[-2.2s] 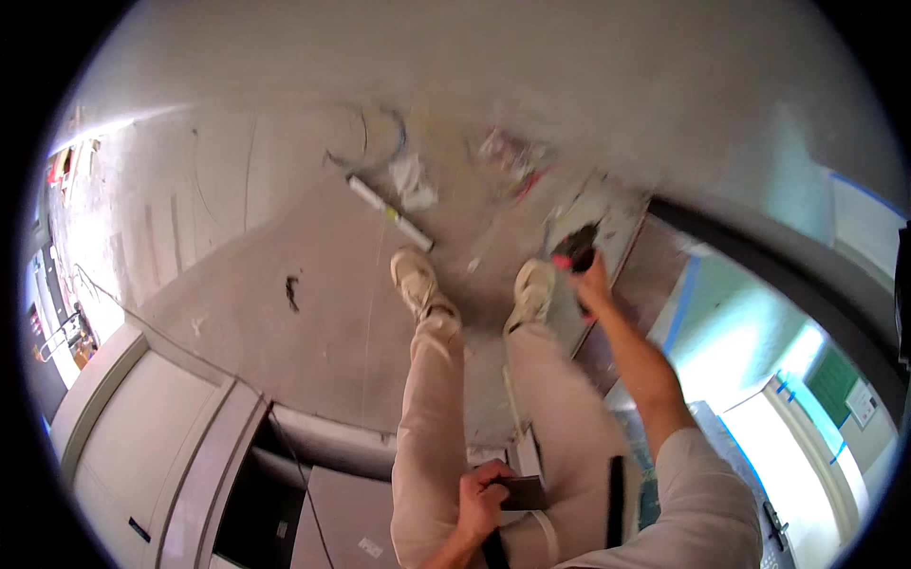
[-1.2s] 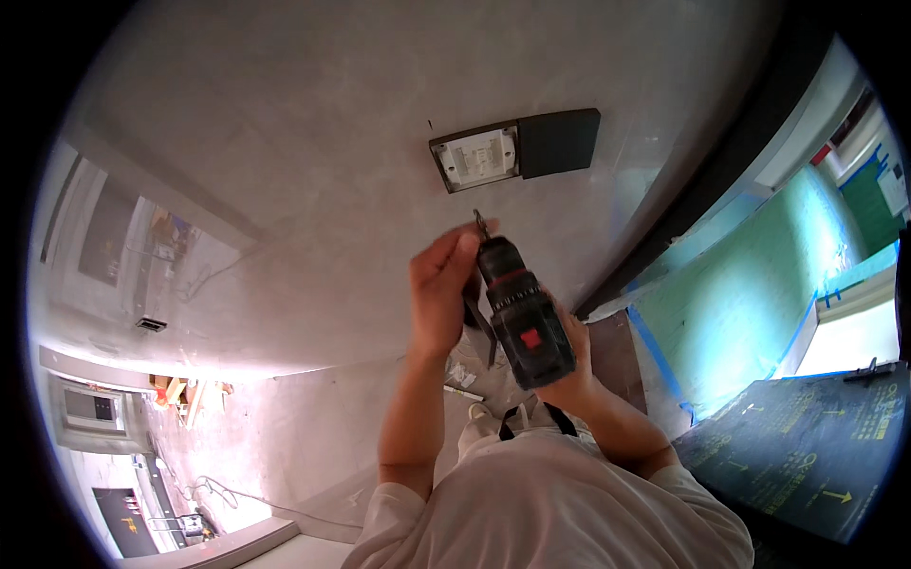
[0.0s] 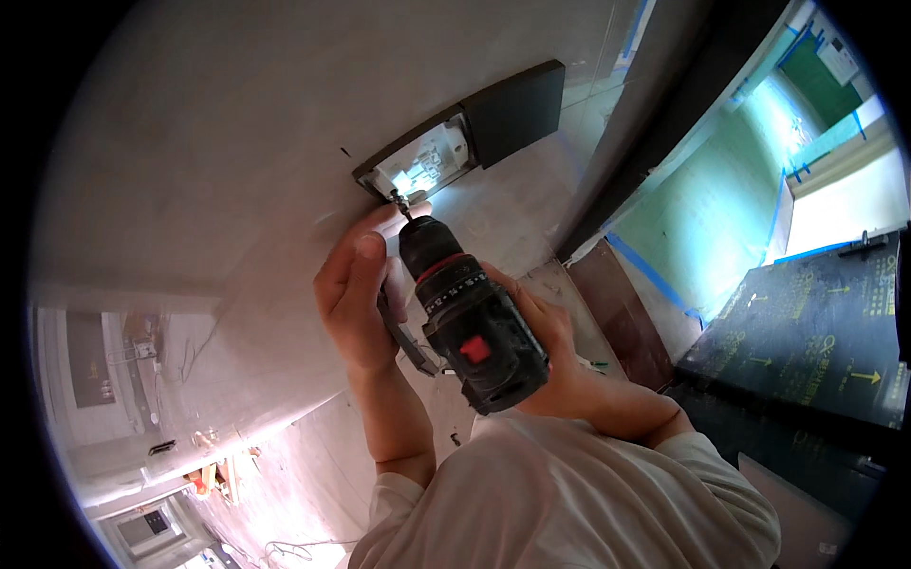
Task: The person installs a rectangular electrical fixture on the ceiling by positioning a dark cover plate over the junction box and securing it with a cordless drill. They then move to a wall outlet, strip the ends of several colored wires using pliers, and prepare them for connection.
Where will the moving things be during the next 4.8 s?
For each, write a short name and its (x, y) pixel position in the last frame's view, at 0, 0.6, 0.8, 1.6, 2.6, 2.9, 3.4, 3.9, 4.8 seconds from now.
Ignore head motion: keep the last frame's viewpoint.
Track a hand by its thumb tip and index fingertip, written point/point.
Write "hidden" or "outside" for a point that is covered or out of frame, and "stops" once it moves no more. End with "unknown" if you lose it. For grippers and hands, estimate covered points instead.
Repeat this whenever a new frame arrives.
black and red cordless drill: (470, 320) (541, 320) (560, 283) (561, 253) (525, 283) (533, 285) stops
dark square cover plate: (406, 339) (453, 360) (479, 332) (483, 318) (460, 256) stops
left hand: (367, 239)/(395, 216) (436, 249)/(445, 213) (473, 226)/(469, 189) (465, 214)/(433, 171) (420, 199)/(381, 139) stops
right hand: (465, 363)/(478, 263) (504, 348)/(517, 265) (535, 316)/(561, 233) (514, 308)/(525, 256) (491, 321)/(516, 243) (494, 323)/(519, 240) (511, 320)/(529, 241) (512, 331)/(525, 243) (509, 330)/(520, 240)

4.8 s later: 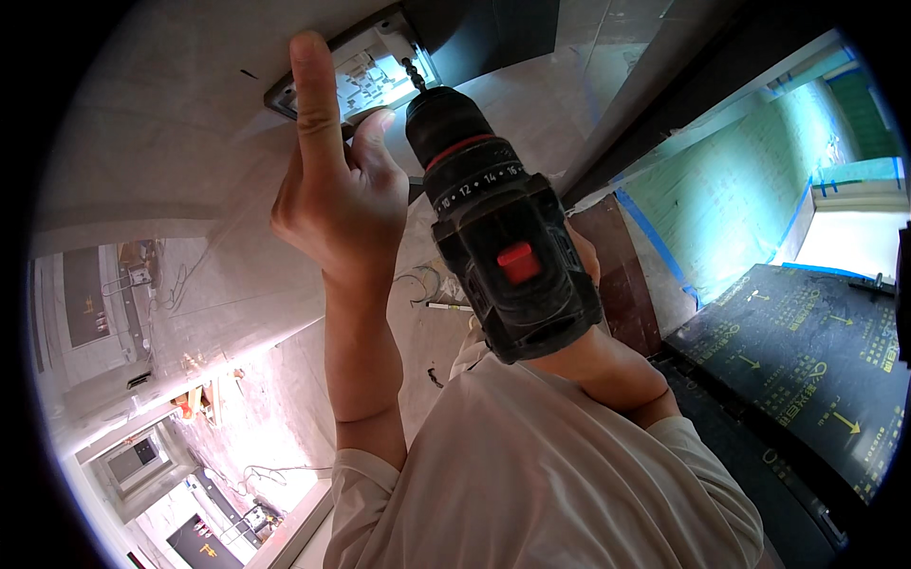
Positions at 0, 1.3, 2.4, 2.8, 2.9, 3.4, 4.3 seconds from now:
black and red cordless drill: (503, 235) (498, 233) (488, 258) (443, 238) (445, 239) (431, 274) (501, 278)
dark square cover plate: (414, 189) (415, 189) (387, 213) hidden hidden hidden hidden
left hand: (378, 121)/(313, 57) (379, 122)/(316, 56) (359, 125)/(276, 81) (334, 129)/(261, 101) (335, 129)/(263, 101) (326, 130)/(274, 101) (365, 135)/(300, 70)
right hand: (459, 287)/(488, 179) (458, 283)/(493, 175) (452, 301)/(477, 204) (418, 296)/(435, 197) (418, 294)/(434, 196) (405, 312)/(424, 197) (464, 320)/(475, 256)

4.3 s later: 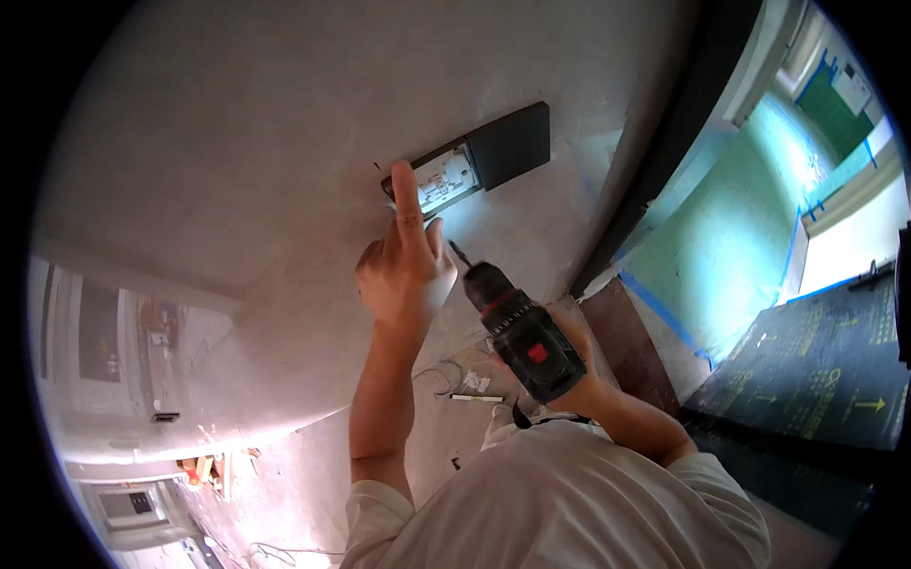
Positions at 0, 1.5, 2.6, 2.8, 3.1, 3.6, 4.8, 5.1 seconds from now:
black and red cordless drill: (527, 336) (554, 354) (535, 356) stops
dark square cover plate: hidden (508, 399) (490, 382) (485, 357) (509, 311) (532, 293) (435, 187) (437, 190)
left hand: (425, 224)/(393, 170) (493, 383)/(497, 374) (482, 394)/(468, 389) (479, 373)/(452, 362) (503, 357)/(452, 328) (482, 328)/(456, 290) (416, 198)/(397, 217) (426, 200)/(403, 228)
right hand: (502, 363)/(509, 310) (567, 368)/(560, 344) (513, 359)/(505, 363) (520, 337)/(505, 330) (551, 320)/(539, 289) (578, 307)/(565, 259) (469, 169)/(494, 161) (475, 175)/(500, 176)

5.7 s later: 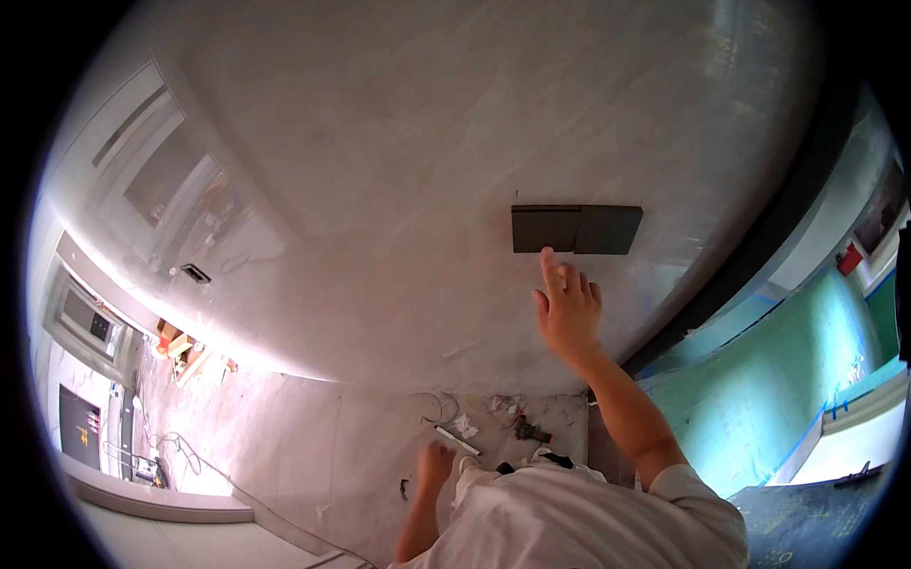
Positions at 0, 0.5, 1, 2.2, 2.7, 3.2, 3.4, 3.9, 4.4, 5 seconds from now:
left hand: (454, 454)/(444, 456) (464, 526)/(460, 527) (428, 525)/(427, 527) (396, 525)/(395, 527) (396, 532)/(395, 535) (391, 523)/(390, 526) (397, 517)/(396, 522) (406, 499)/(404, 502) (407, 507)/(406, 510) (451, 522)/(450, 526)
right hand: (539, 294)/(549, 250) (532, 286)/(557, 231) (537, 272)/(551, 221) (565, 279)/(555, 281) (549, 320)/(548, 321) (534, 292)/(525, 295) (531, 283)/(541, 252) (526, 299)/(552, 258) (533, 286)/(556, 244) (514, 311)/(517, 269)

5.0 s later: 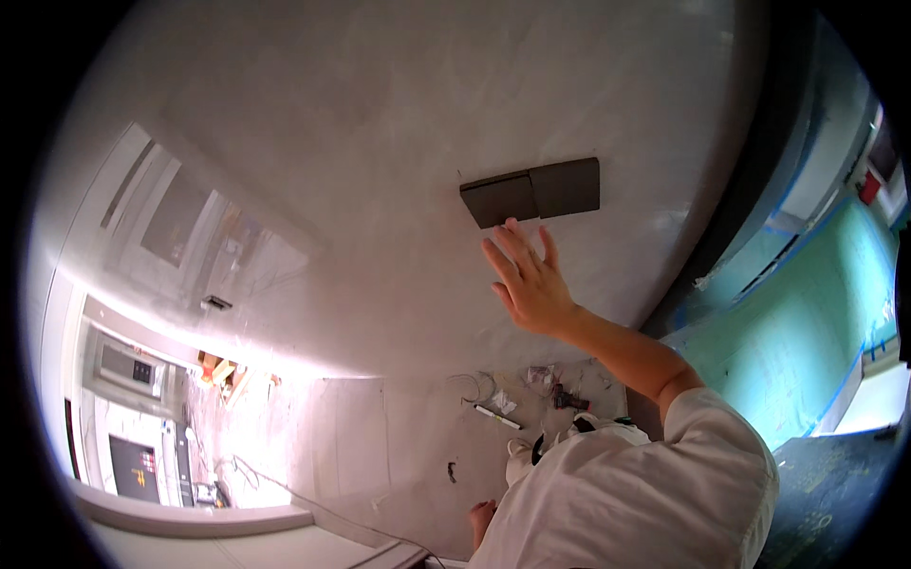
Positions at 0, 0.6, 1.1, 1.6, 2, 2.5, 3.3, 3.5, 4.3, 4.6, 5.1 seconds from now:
left hand: (493, 500)/(493, 504) (538, 518)/(537, 523) (540, 526)/(541, 530) (527, 529)/(529, 533) (519, 534)/(522, 538) (529, 547)/(534, 551) (599, 536)/(603, 538) (621, 525)/(625, 528) (600, 526)/(611, 530) (626, 499)/(629, 508) (571, 498)/(574, 502)
right hand: (500, 286)/(489, 245) (490, 297)/(484, 246) (475, 267)/(475, 210) (492, 275)/(487, 234) (496, 237)/(499, 182) (491, 241)/(495, 183) (508, 250)/(508, 205) (505, 244)/(509, 198) (595, 429)/(592, 422) (580, 423)/(580, 412) (579, 398)/(576, 382)

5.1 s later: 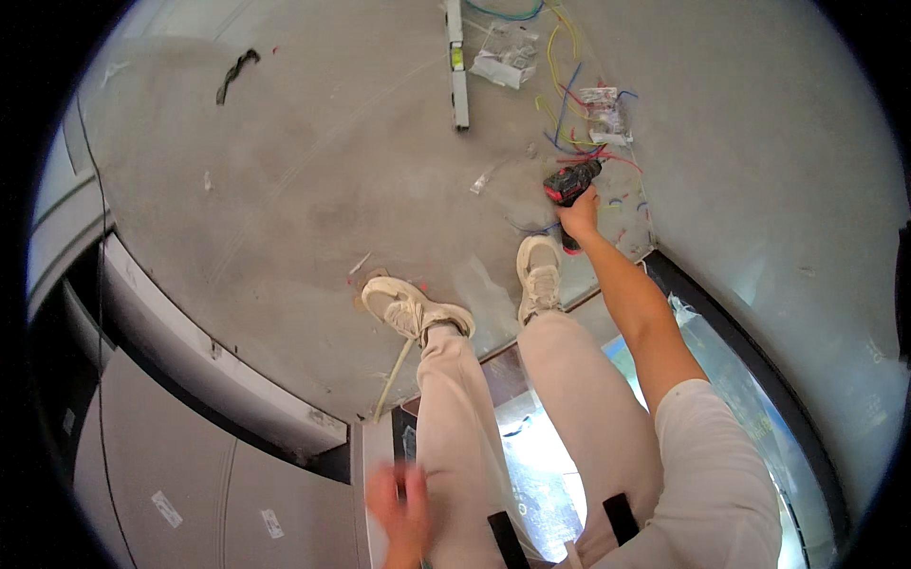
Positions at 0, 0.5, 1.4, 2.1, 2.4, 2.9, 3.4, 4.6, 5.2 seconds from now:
black and red cordless drill: (572, 186) (585, 268) (702, 256) hidden hidden hidden hidden hidden hidden
silver spirit level: (457, 60) (430, 40) outside outside outside hidden hidden hidden hidden
left hand: (424, 466)/(420, 471) (453, 111)/(435, 106) outside/(285, 560) outside outside outside/(283, 551) unknown
right hand: (558, 207)/(586, 187) (587, 300)/(602, 257) (685, 325)/(693, 289) outside unknown

